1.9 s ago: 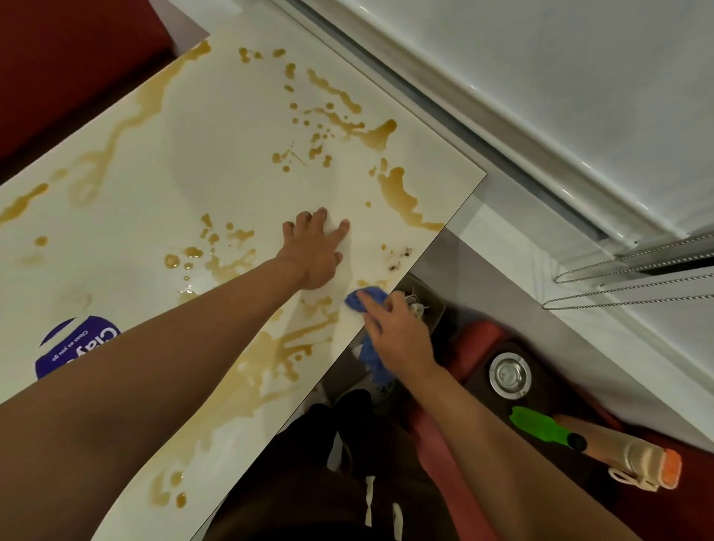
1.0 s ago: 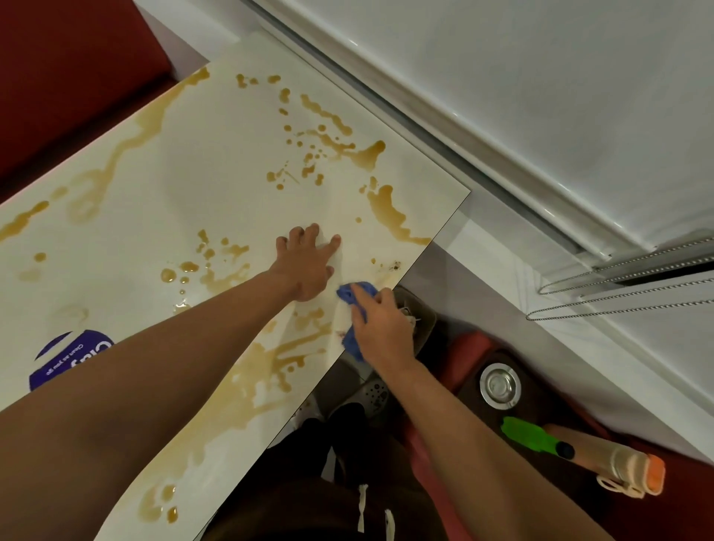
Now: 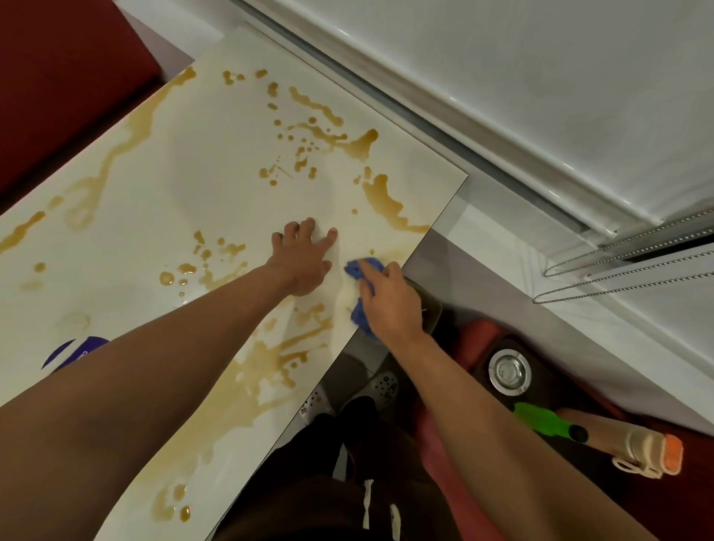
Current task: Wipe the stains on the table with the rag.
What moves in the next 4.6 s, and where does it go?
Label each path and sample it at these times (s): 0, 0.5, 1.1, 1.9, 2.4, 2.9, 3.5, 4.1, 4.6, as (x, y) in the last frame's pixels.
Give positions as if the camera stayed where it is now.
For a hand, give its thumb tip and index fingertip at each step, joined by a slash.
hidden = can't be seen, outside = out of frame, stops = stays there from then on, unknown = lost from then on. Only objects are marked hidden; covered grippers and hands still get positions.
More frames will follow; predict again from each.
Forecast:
blue rag: (366, 292) (370, 313) (391, 325) (366, 309) (366, 328) (363, 332) (417, 291) (414, 264) (401, 287)
left hand: (328, 258)/(331, 224) (330, 258)/(332, 225) (329, 258)/(332, 225) (328, 258)/(331, 225) (324, 257)/(331, 226) (325, 257)/(330, 225) (337, 238)/(322, 213) (339, 231)/(324, 205) (338, 230)/(323, 202)
right hand: (367, 277)/(365, 256) (369, 301)/(375, 279) (380, 310)/(373, 286) (372, 325)/(365, 290) (355, 329)/(348, 305) (348, 319)/(342, 301) (409, 266)/(407, 247) (408, 236)/(420, 217) (394, 257)/(399, 236)

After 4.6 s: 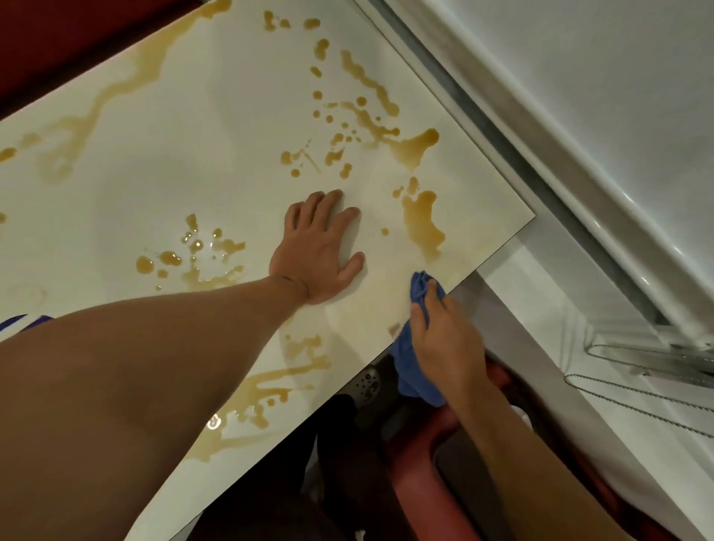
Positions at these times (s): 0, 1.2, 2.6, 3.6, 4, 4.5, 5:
blue rag: (417, 340) (450, 253) (410, 290) (461, 212) (451, 239) (460, 249) (440, 269)
right hand: (418, 303)/(431, 276) (447, 226)/(479, 206) (412, 266)/(436, 243) (446, 180)/(462, 159) (441, 207)/(453, 181) (452, 218)/(467, 193) (425, 252)/(440, 221)

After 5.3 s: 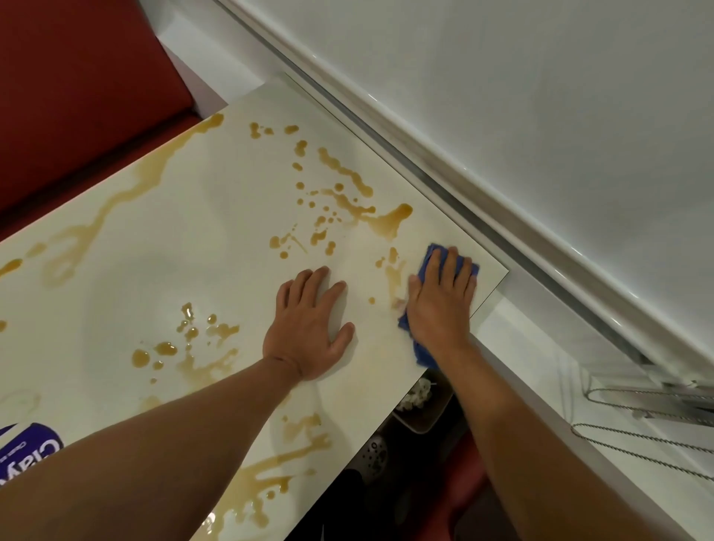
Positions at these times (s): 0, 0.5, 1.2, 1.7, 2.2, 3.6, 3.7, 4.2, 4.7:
blue rag: (435, 303) (423, 290) (418, 287) (417, 302) (414, 309) (401, 363) (411, 346) (404, 366) (408, 348)
left hand: (349, 323)/(338, 285) (349, 319)/(335, 277) (346, 317)/(334, 277) (341, 318)/(333, 280) (337, 321)/(328, 280) (340, 313)/(328, 279) stops
right hand: (418, 278)/(441, 257) (406, 264)/(421, 240) (400, 260)/(411, 234) (398, 276)/(402, 248) (393, 287)/(393, 259) (386, 370)/(377, 337) (397, 342)/(393, 313) (387, 370)/(383, 338) (398, 345)/(390, 306)

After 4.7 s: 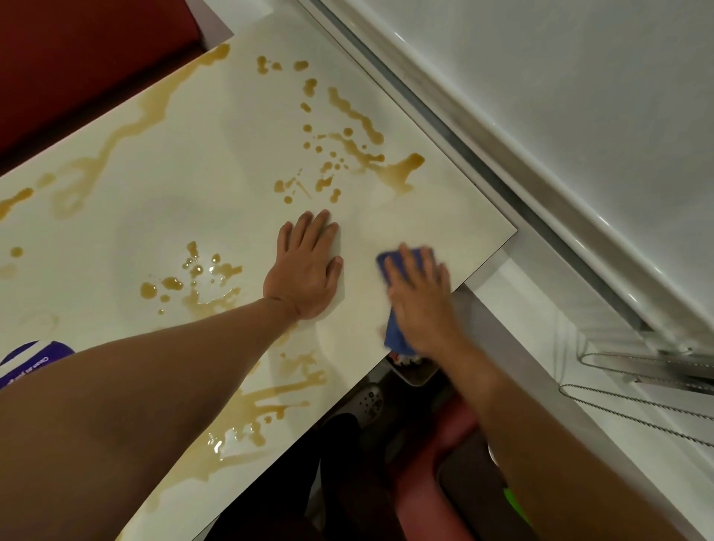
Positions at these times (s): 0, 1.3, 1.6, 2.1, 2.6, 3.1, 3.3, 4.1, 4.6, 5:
blue rag: (406, 300) (431, 220) (421, 247) (415, 232) (416, 204) (415, 240) (410, 213) (422, 209) (420, 204) (427, 269)
right hand: (397, 297)/(392, 258) (423, 192)/(440, 173) (405, 221)/(423, 194) (401, 204)/(418, 182) (401, 176)/(410, 160) (397, 215)/(404, 185) (391, 191)/(402, 163) (407, 187)/(414, 158) (401, 180)/(406, 155) (410, 242)/(427, 216)

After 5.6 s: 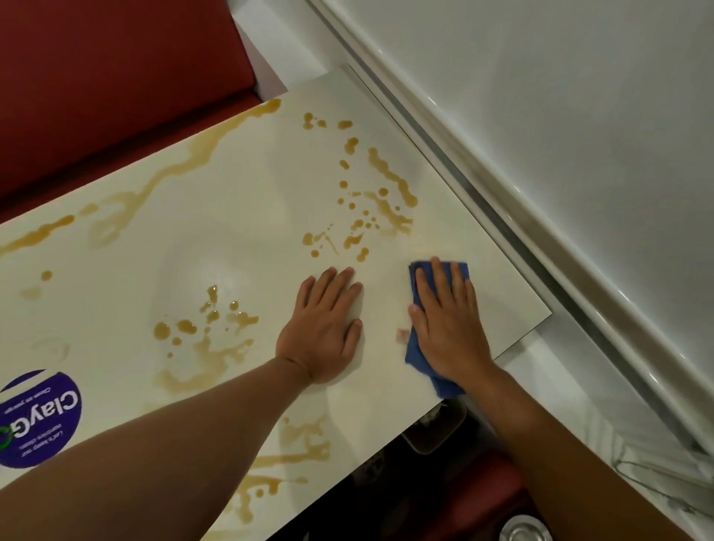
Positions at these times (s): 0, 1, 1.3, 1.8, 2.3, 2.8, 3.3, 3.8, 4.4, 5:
blue rag: (437, 327) (414, 286) (395, 352) (389, 275) (367, 318) (353, 350) (355, 295) (331, 275) (334, 305) (336, 247)
left hand: (357, 318)/(355, 284) (355, 322)/(353, 290) (294, 260)/(296, 229) (269, 229)/(273, 206) stops
right hand: (418, 304)/(425, 270) (397, 260)/(408, 230) (374, 326)/(386, 291) (372, 250)/(377, 223) (350, 295)/(353, 266) (334, 325)/(339, 292) (339, 270)/(346, 242) (313, 253)/(318, 228) (316, 283)/(317, 254) (319, 228)/(321, 204)

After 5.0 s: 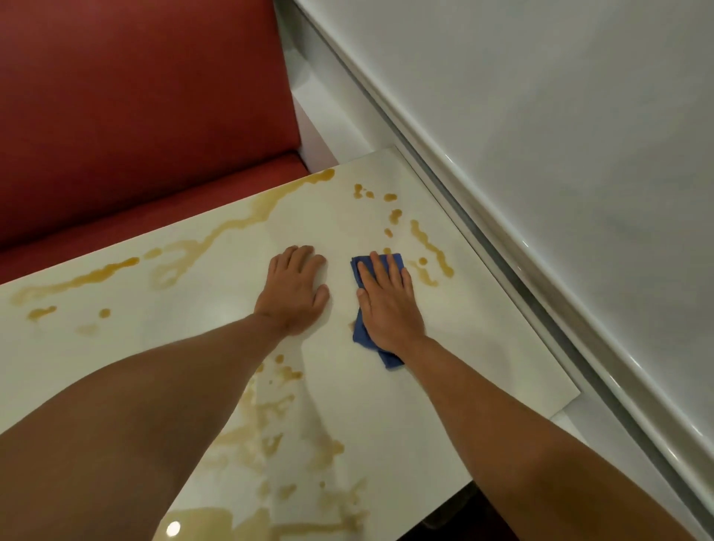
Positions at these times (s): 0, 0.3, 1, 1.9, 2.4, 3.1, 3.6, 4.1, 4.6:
blue rag: (378, 309) (432, 395) (420, 309) (437, 324) (442, 301) (426, 300) (422, 352) (406, 262) (405, 283)
left hand: (322, 286)/(317, 264) (351, 296)/(334, 266) (354, 294)/(333, 263) (356, 296)/(334, 265) (364, 293)/(336, 261) (364, 292)/(337, 262) (355, 289)/(335, 261) (351, 291)/(336, 263) (349, 289)/(335, 261)
right hand: (366, 291)/(366, 267) (414, 372)/(412, 338) (406, 287)/(403, 265) (426, 301)/(424, 279) (434, 275)/(436, 254) (412, 277)/(414, 253) (408, 327)/(409, 303) (391, 244)/(393, 222) (389, 264)/(387, 241)

